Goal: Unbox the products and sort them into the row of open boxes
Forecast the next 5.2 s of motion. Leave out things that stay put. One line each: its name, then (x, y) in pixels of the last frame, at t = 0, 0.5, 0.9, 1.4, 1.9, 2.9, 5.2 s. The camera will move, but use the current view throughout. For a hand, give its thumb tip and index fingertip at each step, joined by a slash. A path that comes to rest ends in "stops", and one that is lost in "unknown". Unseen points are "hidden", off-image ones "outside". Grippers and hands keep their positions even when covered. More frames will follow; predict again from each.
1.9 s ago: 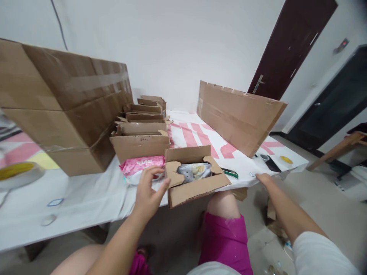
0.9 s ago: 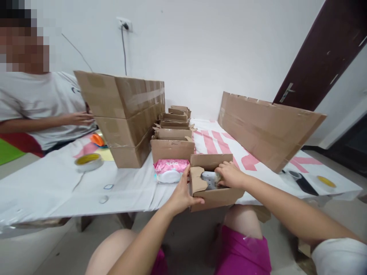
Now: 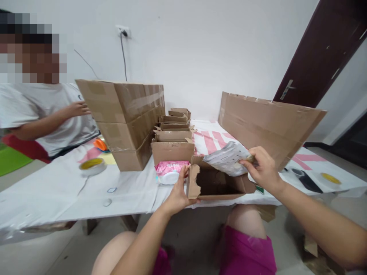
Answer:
small open cardboard box: (220, 182) (197, 181) (198, 182) (200, 183) (203, 186) (203, 186) (199, 183)
white and yellow pouch: (229, 159) (247, 155) (234, 181) (241, 185) (237, 151) (213, 147) (235, 182)
left hand: (200, 199)/(182, 163) (183, 191)/(170, 159) (184, 194)/(172, 161) (172, 184)/(167, 161) (213, 162)/(205, 137) (209, 154)/(206, 145) (185, 208)/(183, 190)
right hand: (243, 159)/(246, 158) (256, 157)/(261, 155) (240, 183)/(239, 179) (251, 188)/(248, 184) (254, 150)/(251, 150) (225, 154)/(225, 144) (221, 204)/(220, 187)

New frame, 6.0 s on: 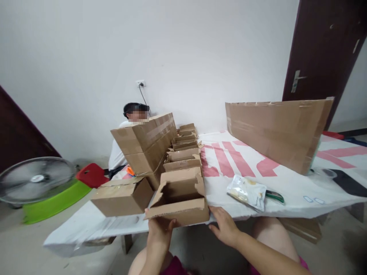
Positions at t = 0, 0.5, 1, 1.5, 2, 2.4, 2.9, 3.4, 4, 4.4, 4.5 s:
small open cardboard box: (181, 200) (179, 200) (182, 190) (184, 169) (184, 160) stops
white and yellow pouch: (247, 192) (247, 192) (247, 192) (247, 192) (247, 192) (247, 192) (224, 183) (176, 173) stops
small taped cardboard box: (123, 196) (123, 196) (123, 196) (123, 196) (123, 196) (123, 196) (123, 196) (123, 196) (126, 196) (138, 195) (148, 193)
left hand: (171, 217)/(149, 208) (187, 229)/(175, 214) (191, 208)/(178, 196) (192, 183)/(182, 172) (192, 171)/(183, 163) (216, 176)/(211, 174) (215, 187)/(210, 179) (178, 186)/(175, 179) (111, 190)/(95, 190) (122, 197)/(110, 194) (132, 197)/(123, 192)
right hand: (213, 227)/(208, 209) (213, 231)/(208, 210) (213, 233)/(206, 214) (213, 234)/(205, 217) (211, 238)/(204, 219) (209, 236)/(204, 215) (211, 235)/(205, 216) (214, 233)/(205, 217) (212, 230)/(205, 216) (211, 234)/(205, 217) (209, 234)/(205, 213)

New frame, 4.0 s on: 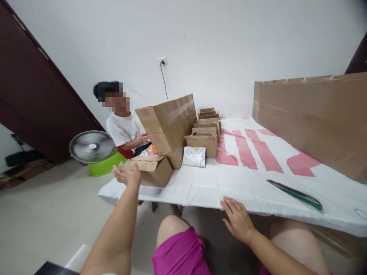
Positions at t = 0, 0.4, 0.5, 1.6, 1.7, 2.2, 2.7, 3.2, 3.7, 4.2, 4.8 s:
small taped cardboard box: (150, 170) (160, 171) (168, 171) (245, 190) (245, 191) (242, 190) (242, 190) (242, 190) (242, 191) (242, 190) (247, 190)
green utility knife: (296, 195) (296, 195) (296, 195) (285, 188) (284, 181) (220, 169) (221, 175) (223, 181) (223, 182) (275, 182) (268, 207)
left hand: (139, 164)/(127, 162) (147, 171)/(138, 167) (155, 172)/(148, 167) (223, 195)/(217, 172) (223, 196)/(218, 172) (215, 178)/(216, 177) (216, 179)/(216, 177) (215, 179)/(217, 177) (216, 179)/(217, 177) (216, 179)/(217, 177) (218, 180)/(221, 177)
right hand: (226, 217)/(221, 203) (225, 220)/(221, 203) (223, 220)/(221, 200) (289, 191)/(287, 186) (291, 184)/(290, 178) (249, 167)/(241, 162) (241, 173)/(233, 169) (249, 175)/(241, 172) (252, 174)/(242, 171) (310, 180)/(295, 173) (286, 180)/(283, 179)

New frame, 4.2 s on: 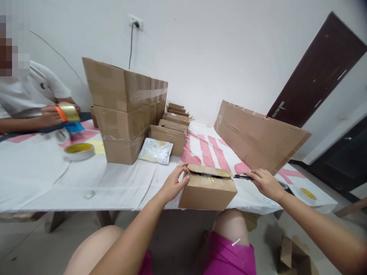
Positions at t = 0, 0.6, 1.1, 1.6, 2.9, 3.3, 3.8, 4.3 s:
green utility knife: (247, 177) (241, 195) stops
right hand: (253, 179)/(245, 174) (237, 180)/(234, 180) (207, 169)/(204, 164) (213, 179)/(212, 181) (207, 164)/(206, 165) (201, 163)/(200, 163) (212, 155)/(212, 157) (223, 172)/(221, 173)

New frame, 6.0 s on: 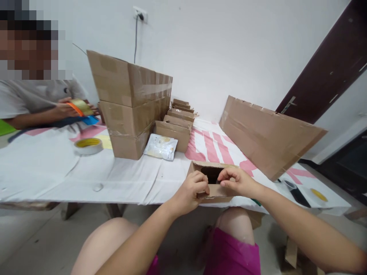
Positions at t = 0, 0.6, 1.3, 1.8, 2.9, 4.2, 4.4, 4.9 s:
left hand: (206, 192)/(208, 197) (205, 194)/(209, 198) (200, 195)/(209, 192) (205, 192)/(213, 192) (206, 194)/(207, 194) (202, 193)/(207, 172) (201, 189)/(195, 166) (197, 194)/(199, 180)
right hand: (220, 184)/(219, 183) (214, 189)/(214, 182) (217, 194)/(212, 195) (223, 192)/(212, 184) (217, 198)/(208, 190) (224, 190)/(223, 180) (229, 180)/(229, 169) (230, 181)/(229, 164)

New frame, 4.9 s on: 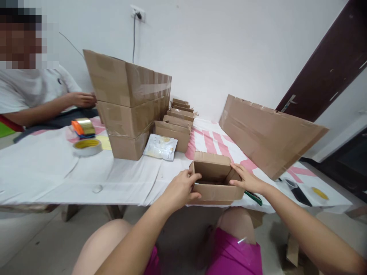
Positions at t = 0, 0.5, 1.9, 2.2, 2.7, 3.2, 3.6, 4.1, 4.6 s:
small taped cardboard box: (217, 182) (218, 182) (202, 165) (169, 152) (170, 154) (166, 156) stops
green and white product carton: hidden (210, 188) (221, 165) (229, 172) (216, 187) stops
left hand: (198, 194)/(199, 181) (196, 200)/(197, 194) (179, 178)/(180, 174) (149, 167)/(151, 159) (153, 161)/(152, 158) (151, 159)/(146, 148) (204, 187)/(208, 178) (206, 196)/(207, 179) (204, 191)/(206, 180)
right hand: (231, 181)/(230, 164) (222, 192)/(213, 180) (229, 172)/(229, 159) (235, 176)/(236, 166) (224, 182)/(221, 182) (223, 184)/(221, 183) (222, 185)/(221, 183) (222, 186)/(221, 183) (217, 191)/(221, 182)

